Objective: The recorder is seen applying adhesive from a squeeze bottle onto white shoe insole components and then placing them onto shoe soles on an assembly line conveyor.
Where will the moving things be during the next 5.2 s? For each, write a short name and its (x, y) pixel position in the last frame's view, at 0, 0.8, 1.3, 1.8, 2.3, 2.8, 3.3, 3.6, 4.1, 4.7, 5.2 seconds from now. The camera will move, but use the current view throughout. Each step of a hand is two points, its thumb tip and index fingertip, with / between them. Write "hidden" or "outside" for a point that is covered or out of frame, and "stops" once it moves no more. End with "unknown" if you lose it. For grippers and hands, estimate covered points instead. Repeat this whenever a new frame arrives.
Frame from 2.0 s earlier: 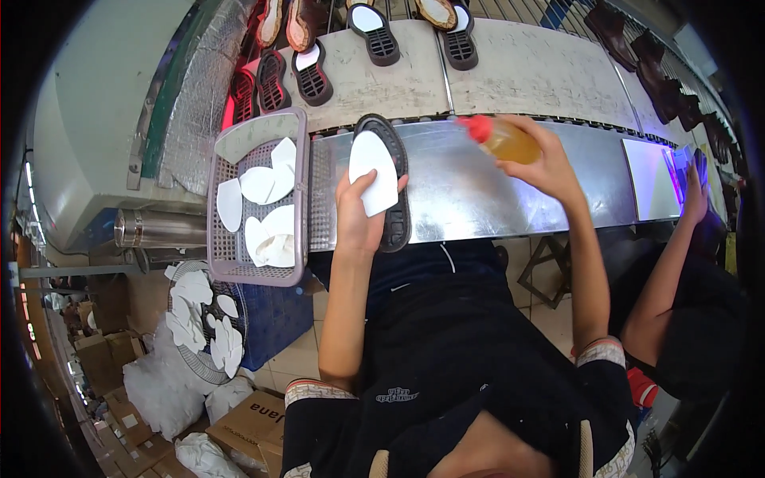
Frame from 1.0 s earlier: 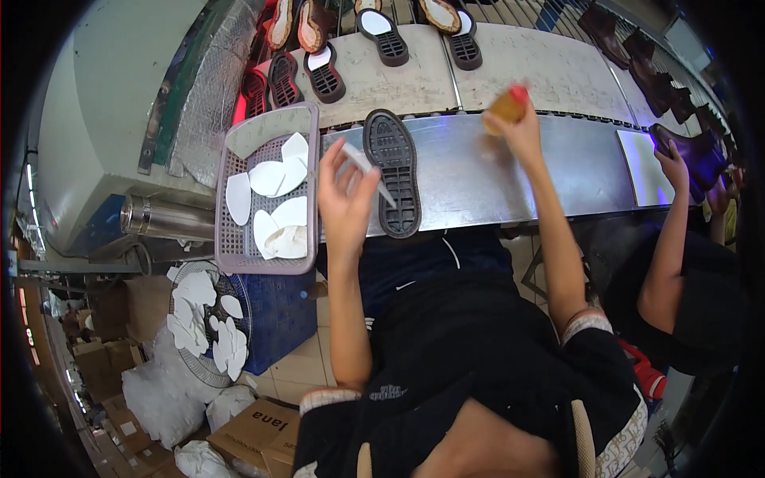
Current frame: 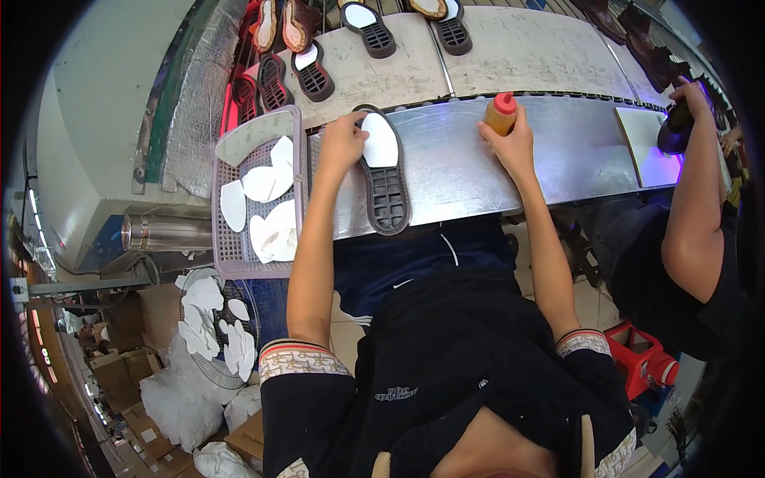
glue squeeze bottle with red cap: (501, 116) (504, 113) (490, 108) (490, 108) (490, 108) (490, 108) (490, 108) (490, 108) (490, 108) (490, 108) (461, 97)
black rubber shoe sole: (382, 170) (382, 170) (377, 167) (371, 156) (276, 51) (266, 72) (275, 71) (285, 58) stops
black rubber shoe sole: (273, 84) (273, 84) (273, 84) (273, 84) (249, 96) (339, 161) (345, 174) (347, 186) (370, 199) (378, 197) (378, 197)
black rubber shoe sole: (244, 99) (244, 99) (250, 119) (245, 117) (240, 115) (232, 113) stops
white insole pad: (379, 140) (377, 135) (369, 136) (358, 132) (266, 34) (256, 57) (269, 58) (280, 44) stops
white insole pad: (259, 183) (259, 183) (259, 183) (259, 183) (259, 183) (259, 183) (259, 183) (266, 187) (239, 194) (369, 166) (371, 159)
left hand: (365, 135)/(366, 112) (382, 153)/(373, 130) (259, 116)/(248, 115) (269, 103)/(256, 95) (254, 81)/(257, 80) (368, 197)/(353, 176) (325, 206)/(328, 210) (272, 176)/(251, 190) (230, 184)/(229, 193) (360, 164)/(351, 156) (355, 144)/(375, 130)
right hand: (480, 126)/(502, 108) (481, 122)/(515, 102) (378, 211)/(397, 172) (381, 196)/(390, 162) (268, 56)/(285, 45) (255, 80)/(270, 66) (279, 82)/(287, 72) (337, 133)/(351, 121) (354, 136)/(351, 129) (461, 152)/(474, 138) (463, 119)/(471, 92)

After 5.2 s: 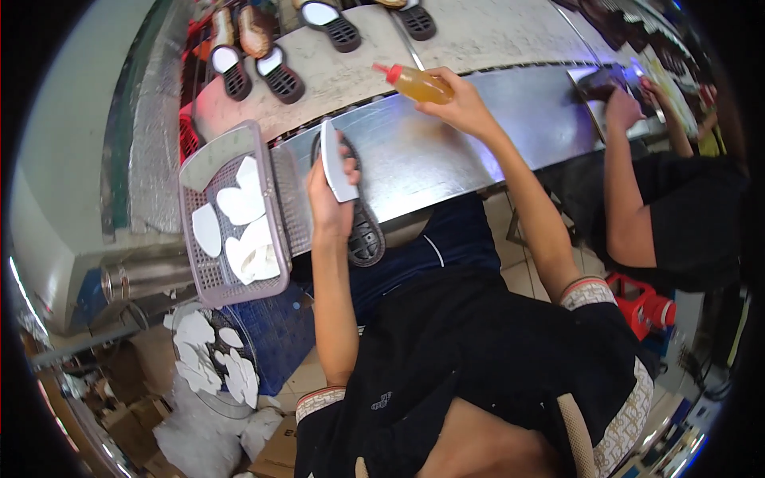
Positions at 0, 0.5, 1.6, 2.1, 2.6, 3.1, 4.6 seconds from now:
glue squeeze bottle with red cap: (418, 84) (375, 167) (446, 93) (446, 94) (445, 92) (451, 91) (458, 93)
black rubber shoe sole: (354, 203) (354, 203) (354, 203) (354, 203) (354, 203) (350, 175) (221, 90)
black rubber shoe sole: (189, 134) (189, 134) (189, 134) (189, 134) (189, 134) (189, 134) (307, 74)
white insole pad: (336, 161) (348, 176) (346, 169) (342, 164) (334, 164) (348, 132) (212, 82)
left hand: (317, 149)/(335, 131) (313, 165)/(344, 137) (346, 146)/(328, 146) (344, 145)/(321, 135) (344, 184)/(329, 151) (369, 158)/(346, 128) (318, 121)/(305, 95)
right hand: (422, 105)/(426, 77) (424, 140)/(370, 134) (436, 105)/(453, 90) (433, 108)/(450, 91) (433, 106)/(450, 90) (441, 106)/(458, 91) (448, 108)/(461, 94)

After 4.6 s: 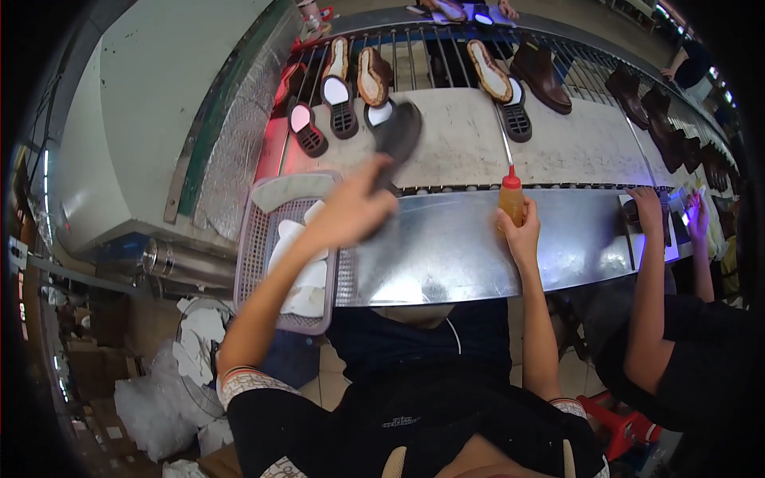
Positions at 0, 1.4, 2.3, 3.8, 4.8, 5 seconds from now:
glue squeeze bottle with red cap: (510, 201) (507, 197) (501, 195) (446, 210) (502, 162) (523, 191)
black rubber shoe sole: (390, 155) (417, 246) stops
white insole pad: (285, 243) (267, 253) (397, 229) (381, 224) (383, 274) (420, 220)
left hand: (387, 200)/(381, 169) (262, 235)/(256, 213) (372, 227)/(377, 213) (388, 214)/(391, 188) (369, 252)/(370, 219) (429, 210)/(405, 189)
right hand: (499, 211)/(513, 200) (495, 207)/(510, 194) (488, 207)/(507, 193) (461, 225)/(450, 184) (483, 178)/(497, 161) (506, 200)/(524, 198)

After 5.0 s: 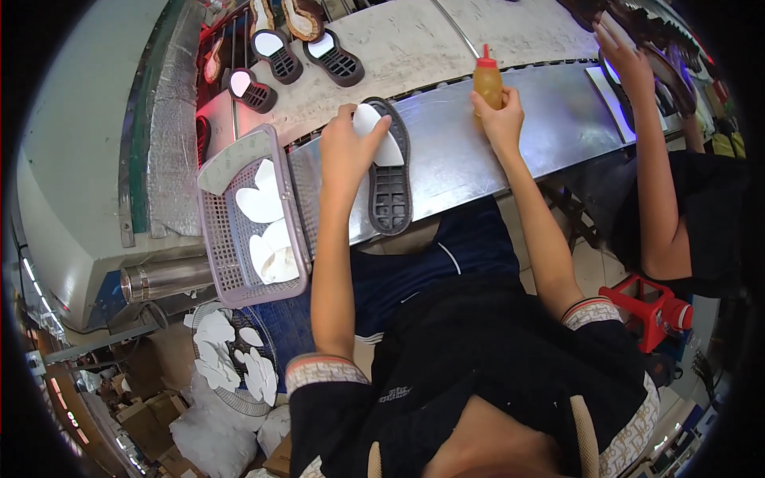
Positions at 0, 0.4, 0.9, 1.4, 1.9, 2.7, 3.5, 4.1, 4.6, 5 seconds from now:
glue squeeze bottle with red cap: (486, 84) (472, 88) (473, 88) (479, 89) (481, 91) (515, 116) (515, 110) (520, 116) (498, 105) (485, 111)
black rubber shoe sole: (252, 91) (252, 91) (252, 91) (252, 91) (252, 91) (252, 91) (236, 114) stops
black rubber shoe sole: (386, 166) (386, 166) (386, 166) (388, 166) (366, 134) (215, 146) (213, 139) stops
white insole pad: (239, 82) (239, 82) (239, 82) (239, 82) (239, 82) (239, 82) (236, 103) (240, 96) stops
white insole pad: (378, 135) (388, 129) (391, 130) (384, 132) (353, 91) (217, 123) (213, 129) stops
brown leather boot upper: (214, 61) (214, 61) (214, 61) (214, 61) (214, 61) (214, 61) (214, 61) (217, 79) (213, 83) (220, 79)
left hand: (388, 125)/(356, 113) (392, 120)/(364, 107) (398, 119)/(363, 111) (384, 153)/(381, 124) (388, 114)/(362, 97) (236, 147)/(220, 135) (245, 96)/(228, 88) (224, 81)/(217, 99) (256, 86)/(227, 66) (253, 90)/(245, 80)
right hand: (471, 96)/(490, 91) (461, 103)/(482, 92) (463, 103)/(483, 92) (467, 101)/(486, 91) (472, 103)/(489, 93) (499, 119)/(528, 106) (500, 116)/(523, 104) (501, 122)/(526, 109) (483, 112)/(506, 96) (466, 113)/(494, 101)

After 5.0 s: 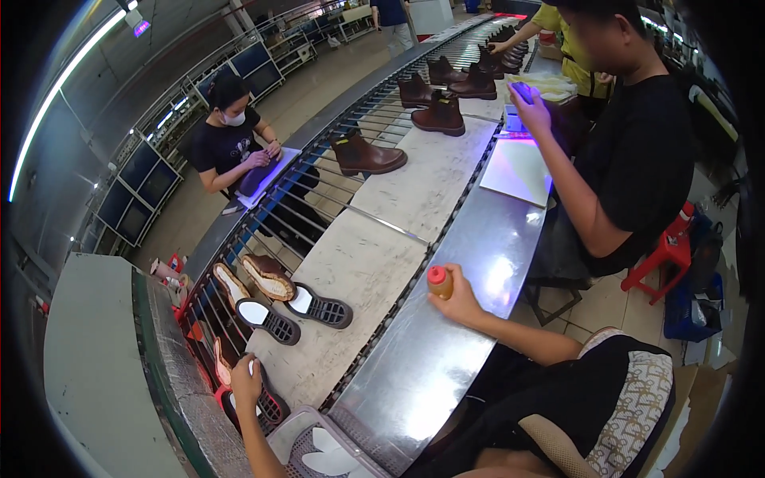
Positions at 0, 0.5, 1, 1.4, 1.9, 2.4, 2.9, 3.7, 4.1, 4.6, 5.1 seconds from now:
glue squeeze bottle with red cap: (440, 283) (421, 287) (407, 296) (399, 321) (394, 306) (392, 315) (380, 324) (383, 318) (384, 319) (388, 315) (405, 288)
brown leather boot upper: (224, 362) (246, 367) stops
left hand: (257, 364)/(244, 356) (430, 472)/(433, 461) (413, 364)/(406, 357) (384, 335)/(383, 329) (385, 327)/(380, 311) (407, 321)/(385, 309) (385, 335)/(373, 315) (389, 323)/(379, 310) (391, 323)/(380, 311) (396, 321)/(382, 313) (425, 297)/(398, 288)
right hand: (428, 296)/(440, 270) (414, 300)/(418, 274) (398, 318)/(406, 282) (410, 343)/(400, 310) (403, 332)/(401, 306) (403, 333)/(392, 312) (398, 338)/(385, 313) (403, 329)/(391, 309) (404, 329)/(392, 310) (406, 327)/(396, 308) (427, 310)/(412, 285)

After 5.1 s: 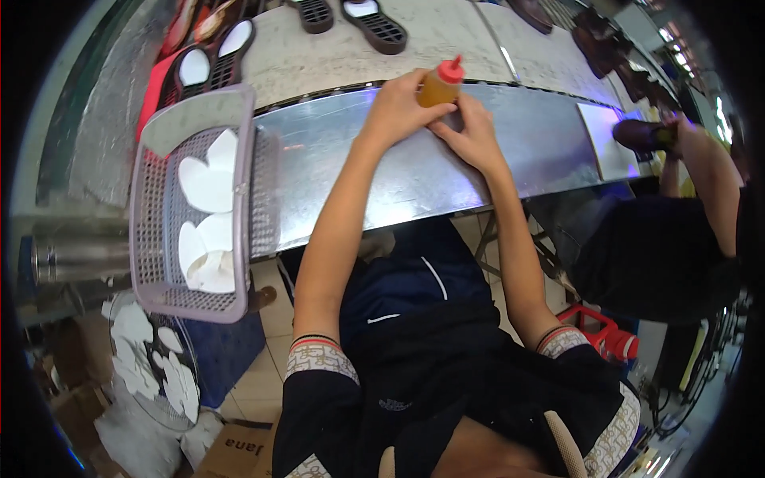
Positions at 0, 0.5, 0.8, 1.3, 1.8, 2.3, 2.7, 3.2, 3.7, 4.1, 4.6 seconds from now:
glue squeeze bottle with red cap: (439, 86) (434, 93) (435, 93) (427, 90) (425, 93) (419, 84) (438, 90) (439, 78) (420, 96) (442, 121) (477, 111)
left hand: (451, 110)/(433, 80) (454, 110)/(423, 95) (445, 96)/(419, 81) (431, 74)/(433, 65) (430, 78)/(424, 60) (414, 59)/(411, 51) (435, 71)/(429, 66) (443, 93)/(429, 67) (429, 88)/(418, 77) (455, 112)/(443, 90) (180, 98)/(170, 84)
right hand: (434, 126)/(443, 94) (432, 132)/(445, 98) (435, 120)/(451, 84) (438, 111)/(445, 89) (444, 112)/(451, 97) (443, 115)/(449, 100) (443, 116)/(451, 103) (440, 115)/(456, 90) (434, 123)/(442, 91) (433, 133)/(453, 83) (456, 116)/(479, 91)

